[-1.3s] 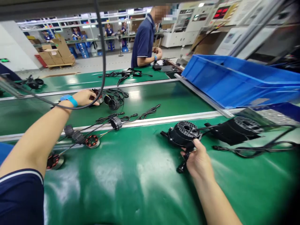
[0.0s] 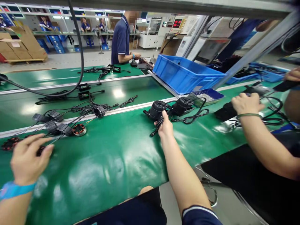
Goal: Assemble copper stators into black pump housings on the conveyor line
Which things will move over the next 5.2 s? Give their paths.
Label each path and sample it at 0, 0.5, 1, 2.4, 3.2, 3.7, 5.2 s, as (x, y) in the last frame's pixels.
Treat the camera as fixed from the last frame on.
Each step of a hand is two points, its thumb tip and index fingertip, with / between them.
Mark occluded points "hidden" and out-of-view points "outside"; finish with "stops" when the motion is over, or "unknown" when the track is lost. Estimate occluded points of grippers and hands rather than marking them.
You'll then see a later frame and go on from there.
pair of wired copper stators: (11, 144) (11, 144) (11, 144) hidden (30, 140) (40, 135) (40, 135)
copper stator: (79, 130) (79, 130) (79, 130) (79, 130) (79, 130) (79, 130) (95, 161)
bundle of black power cords: (112, 106) (112, 106) (112, 106) (94, 109) (97, 109) (112, 120) (112, 120)
left hand: (58, 148)/(59, 137) (72, 148)/(70, 143) (77, 145)/(74, 138) unknown
right hand: (163, 111)/(162, 116) (162, 113)/(168, 115) (181, 120)/(189, 119) (93, 114)/(95, 112) (98, 115)/(97, 107) (111, 119)/(106, 109) (75, 182)/(84, 154)

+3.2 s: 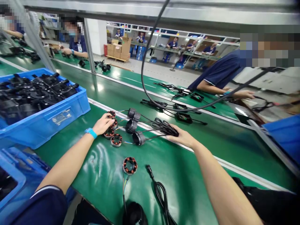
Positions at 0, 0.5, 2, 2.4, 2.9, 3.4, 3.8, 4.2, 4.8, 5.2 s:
copper stator: (130, 166) (130, 166) (181, 215) (159, 192) (147, 182) (146, 182) (142, 180) (135, 175) (150, 201) (146, 206)
black ribbed end cap with cord: (135, 214) (135, 214) (135, 214) (135, 214) (135, 214) (135, 214) (135, 214) outside (172, 181) (153, 184)
black pump housing: hidden hidden (149, 175) (145, 177) (143, 179) (144, 183) (141, 183) (135, 179) (148, 204) (146, 209)
bundle of black power cords: (165, 128) (180, 153) stops
left hand: (114, 120)/(114, 124) (90, 104)/(91, 101) (141, 163)/(149, 161) (136, 171)/(151, 176) (138, 175)/(149, 179) (148, 220)/(124, 160) (151, 190)/(139, 166) (146, 187)/(139, 180) (152, 222)/(147, 209) (142, 219)/(143, 209)
right hand: (166, 136)/(166, 126) (184, 154)/(184, 139) (162, 216)/(193, 202) (149, 202)/(163, 178) (137, 199)/(149, 170) (137, 195)/(149, 176) outside/(142, 215) outside/(172, 213) (167, 195)/(176, 169) (153, 200)/(157, 173)

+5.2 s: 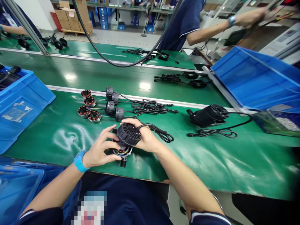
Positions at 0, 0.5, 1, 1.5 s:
black ribbed end cap with cord: (128, 134) (126, 137) (121, 138) (125, 146)
left hand: (121, 158)/(119, 151) (115, 155)/(114, 149) (113, 152)/(111, 149) (129, 158)/(126, 120)
right hand: (124, 142)/(123, 122) (122, 144)/(122, 124) (120, 158)/(117, 126) (120, 161)/(114, 128)

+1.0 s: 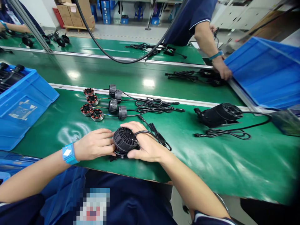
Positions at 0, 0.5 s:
black ribbed end cap with cord: (125, 140) (128, 148)
left hand: (116, 152)/(114, 149) (132, 159)/(130, 120)

